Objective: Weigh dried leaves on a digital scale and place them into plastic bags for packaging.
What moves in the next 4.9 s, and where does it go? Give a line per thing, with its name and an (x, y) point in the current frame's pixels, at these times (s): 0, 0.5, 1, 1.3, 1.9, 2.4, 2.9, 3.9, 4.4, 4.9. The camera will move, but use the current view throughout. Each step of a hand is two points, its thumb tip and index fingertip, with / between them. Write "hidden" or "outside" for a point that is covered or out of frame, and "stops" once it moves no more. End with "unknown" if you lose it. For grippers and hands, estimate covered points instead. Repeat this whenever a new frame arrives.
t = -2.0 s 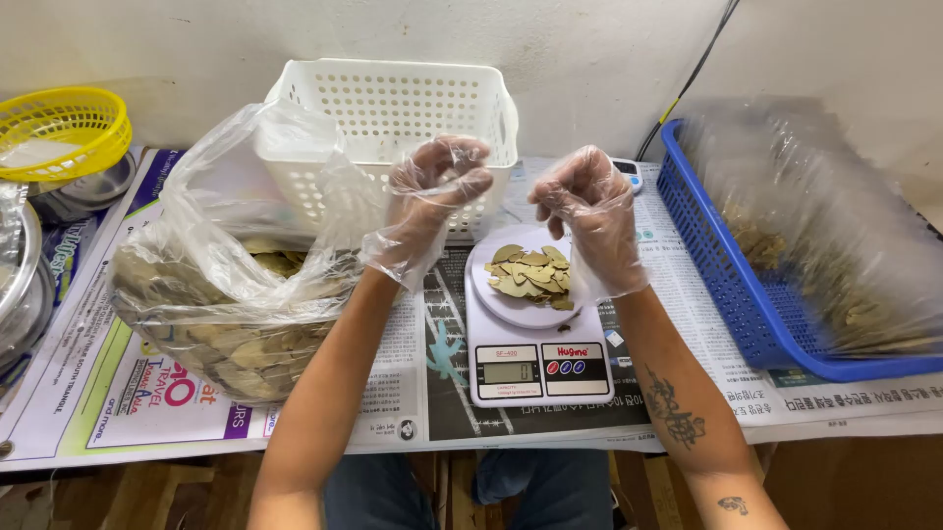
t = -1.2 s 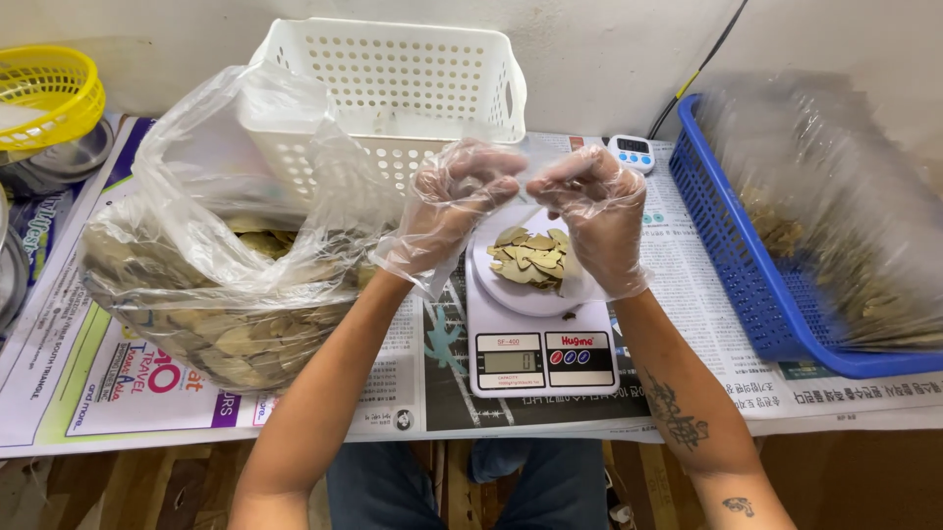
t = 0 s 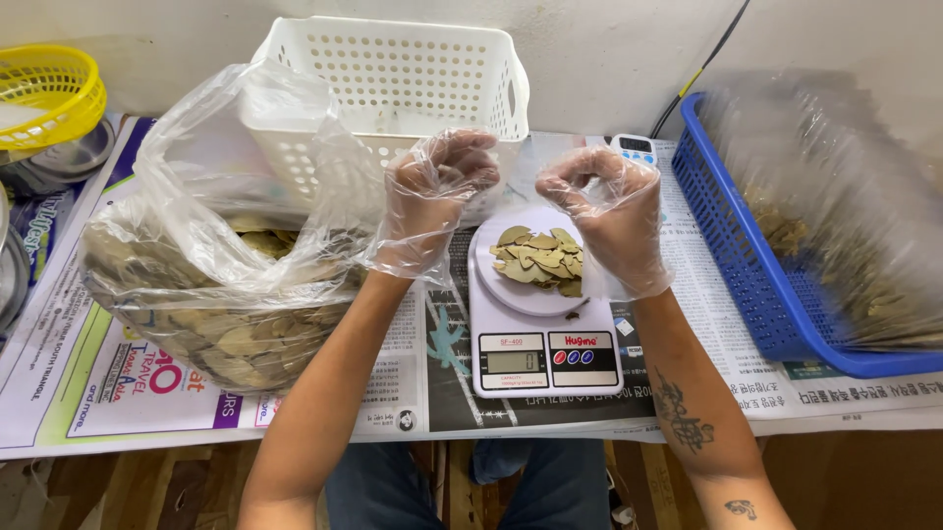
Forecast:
small clear plastic bag: (508, 184) (498, 192) (495, 194) (480, 190) (491, 211) (460, 213) (463, 219) (464, 220) (468, 224) (479, 229)
bunch of large dried bay leaves: hidden hidden hidden hidden hidden hidden (528, 250) (543, 246) (569, 207) (570, 184)
left hand: (499, 184)/(490, 135) (510, 170)/(513, 146) (481, 138)/(501, 144) (503, 170)/(468, 100) (534, 229)/(579, 193) (487, 212)/(457, 156) (490, 232)/(460, 152) (474, 237)/(458, 147) (477, 237)/(462, 156) (505, 255)/(471, 150)
right hand: (530, 181)/(550, 179) (635, 165)/(499, 166) (655, 146)/(509, 151) (656, 154)/(506, 146) (637, 162)/(517, 175) (586, 269)/(571, 224) (552, 272)/(527, 243) (556, 228)/(545, 225) (576, 201)/(592, 179) (584, 172)/(613, 166)

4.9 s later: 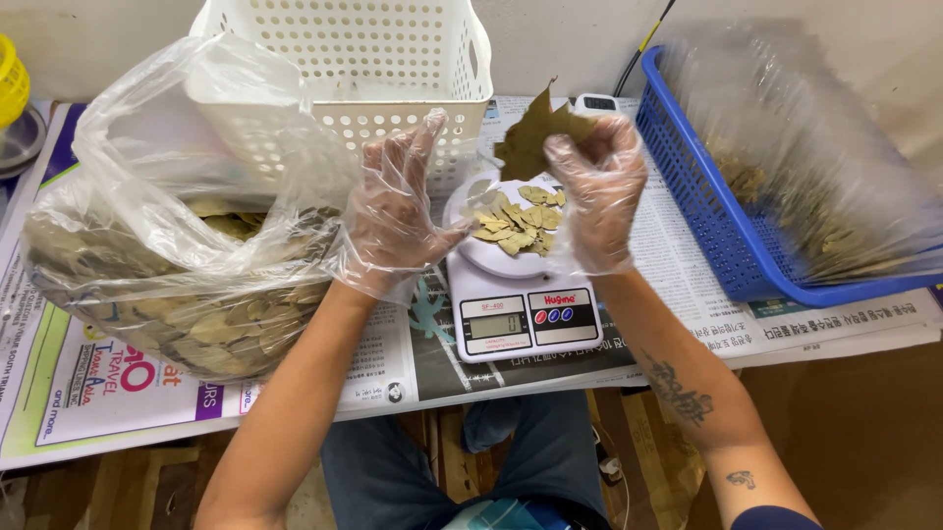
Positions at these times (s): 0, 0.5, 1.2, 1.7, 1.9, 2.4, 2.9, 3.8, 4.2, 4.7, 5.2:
small clear plastic bag: (449, 191) (444, 195) (458, 196) (470, 185) (481, 164) (494, 162) (495, 162) (492, 164) (492, 167) (490, 165) (484, 165)
bunch of large dried bay leaves: (536, 138) (481, 183) (465, 196) (461, 203) (471, 180) (479, 163) (481, 170) (475, 164) (474, 166) stops
left hand: (478, 218)/(434, 109) (492, 218)/(437, 116) (492, 233)/(453, 128) (433, 162)/(388, 101) (465, 188)/(441, 134) (483, 216)/(477, 168) (485, 220)/(485, 179) (467, 169)/(467, 173) (477, 181)/(463, 171) (459, 188)/(469, 166) (485, 174)/(478, 158)
right hand: (550, 125)/(578, 118) (482, 183)/(505, 164) (482, 185)/(490, 178) (510, 204)/(481, 145) (509, 181)/(489, 118) (510, 190)/(495, 144) (498, 183)/(488, 169) (495, 191)/(485, 173) (502, 169)/(492, 155) (523, 165)/(518, 155) (516, 166)/(512, 153)

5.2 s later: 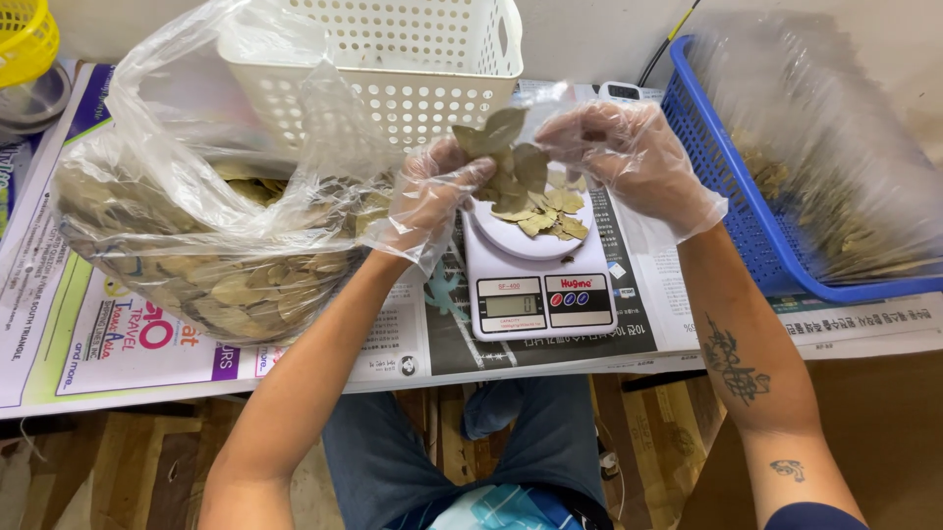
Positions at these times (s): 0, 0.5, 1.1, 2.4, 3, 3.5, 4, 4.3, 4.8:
small clear plastic bag: (513, 147) (477, 125) (478, 125) (477, 124) (478, 123) (477, 123) (477, 123) (478, 129) (487, 129)
bunch of large dried bay leaves: (502, 153) (463, 128) (463, 125) (464, 128) (465, 127) (463, 127) (463, 127) (466, 133) (474, 136)
small bunch of dried bay leaves: hidden hidden (513, 197) (513, 195) (527, 189) (549, 172) (555, 163) (565, 164) (591, 124)
left hand: (514, 156)/(506, 141) (454, 127)/(451, 130) (455, 126)/(452, 131) (455, 124)/(453, 129) (456, 125)/(454, 137) (453, 124)/(451, 134) (451, 128)/(452, 126) (453, 134)/(455, 117) (459, 138)/(459, 124)
right hand: (546, 148)/(542, 136) (509, 199)/(529, 137) (487, 207)/(487, 176) (535, 212)/(508, 182) (535, 193)/(529, 169) (550, 178)/(541, 151) (555, 157)/(554, 141) (562, 159)/(565, 149) (592, 112)/(607, 107)

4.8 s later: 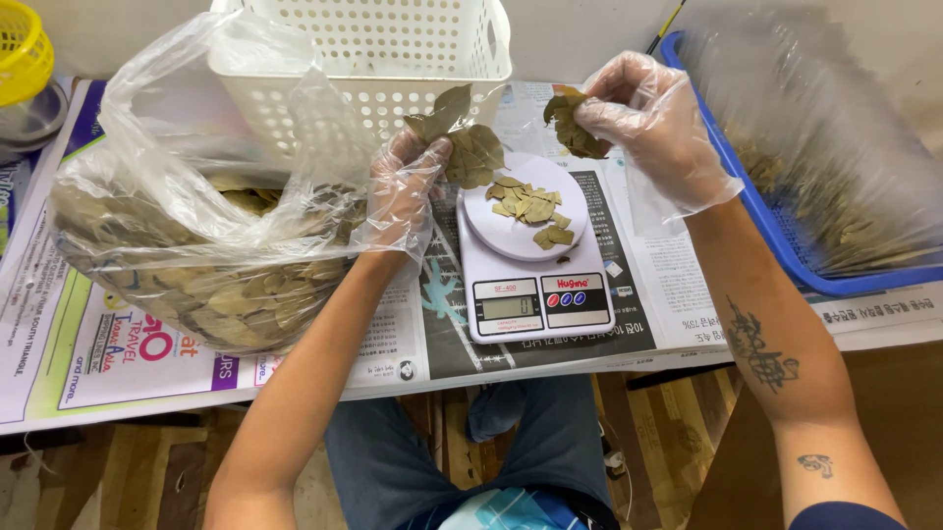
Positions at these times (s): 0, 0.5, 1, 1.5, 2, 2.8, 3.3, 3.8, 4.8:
small clear plastic bag: (474, 132) (486, 141) (485, 139) (495, 134) (492, 137) (503, 165) (507, 158) (503, 163) (518, 206)
bunch of large dried bay leaves: (461, 140) (473, 150) (477, 157) (480, 155) (474, 151) (487, 167) (492, 167) (490, 166) (510, 216)
small bunch of dried bay leaves: (576, 124) (557, 129) (528, 120) (513, 124) (495, 141) hidden hidden hidden hidden
left hand: (447, 142)/(447, 128) (460, 151)/(462, 148) (468, 158)/(471, 142) (467, 161)/(467, 142) (463, 156)/(458, 155) (499, 153)/(491, 149) (481, 174)/(460, 179) (474, 169)/(471, 161) (472, 144)/(485, 169)
right hand: (576, 112)/(590, 106) (544, 123)/(546, 109) (526, 121)/(525, 96) (525, 117)/(535, 94) (558, 77)/(567, 73) (505, 173)/(506, 152) (524, 139)/(532, 140) (533, 162)/(556, 131) (538, 204)/(539, 154)

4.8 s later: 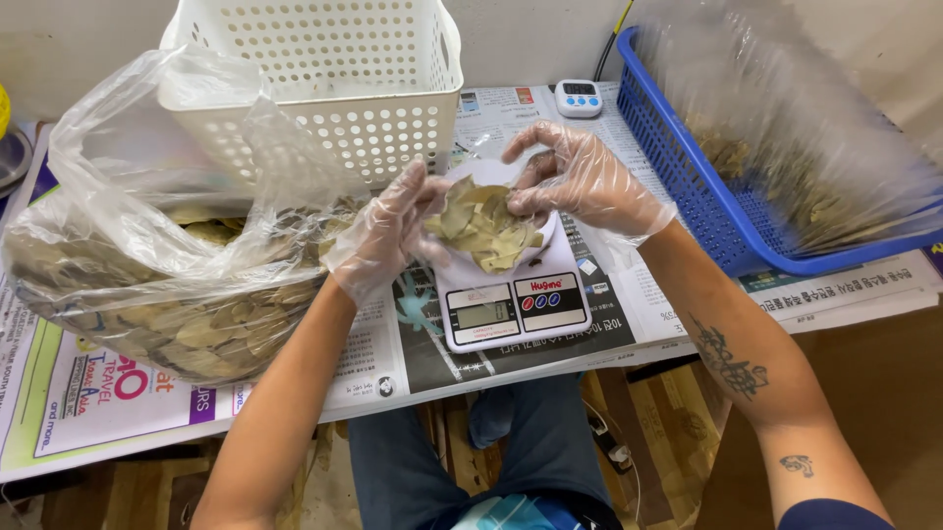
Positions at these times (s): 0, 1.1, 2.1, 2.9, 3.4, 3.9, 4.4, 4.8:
small clear plastic bag: (486, 213) (533, 232) (747, 136) (730, 127) (743, 125) (741, 114) (748, 97) (733, 91)
bunch of large dried bay leaves: (479, 224) (521, 236) (729, 162) hidden hidden hidden hidden hidden
left hand: (432, 156)/(452, 179) (524, 240)/(519, 222) (704, 143)/(693, 119) (724, 127)/(739, 58) (743, 138)/(773, 66) (736, 145)/(783, 60) (714, 135)/(758, 41) (689, 142)/(723, 41)
right hand: (505, 210)/(503, 160) (553, 249)/(549, 224) (811, 130)/(852, 57) (705, 201)/(711, 187) (692, 172)/(719, 195) (686, 192)/(716, 200) (700, 196)/(684, 152) (686, 210)/(677, 165)

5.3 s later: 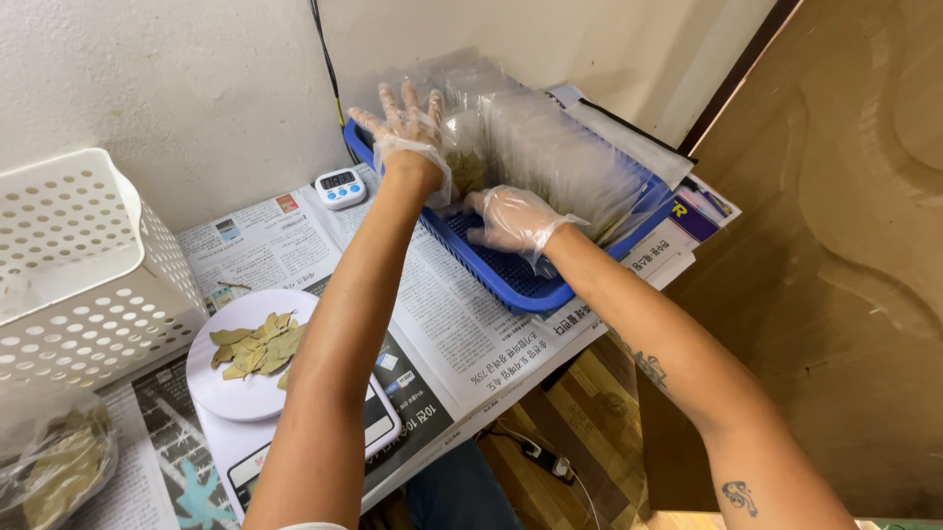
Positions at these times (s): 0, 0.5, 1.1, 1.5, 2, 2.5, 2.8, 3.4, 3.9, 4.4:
small clear plastic bag: (460, 147) (463, 154) (453, 151) (454, 152) (442, 160) (449, 159) (453, 163) (439, 160) stops
left hand: (451, 202)/(436, 92) (450, 201)/(447, 98) (461, 183)/(458, 105) (465, 179)/(462, 108) (446, 210)/(425, 102) (416, 152)/(440, 95) (438, 174)/(441, 98) (339, 245)/(348, 244) outside/(33, 353) outside
right hand: (470, 236)/(465, 211) (468, 206)/(495, 158) (445, 221)/(469, 157) (442, 214)/(477, 140) (445, 195)/(469, 160) (455, 205)/(477, 165) (454, 206)/(479, 154) (449, 190)/(450, 181) (202, 309)/(194, 304) (103, 246)/(89, 237)

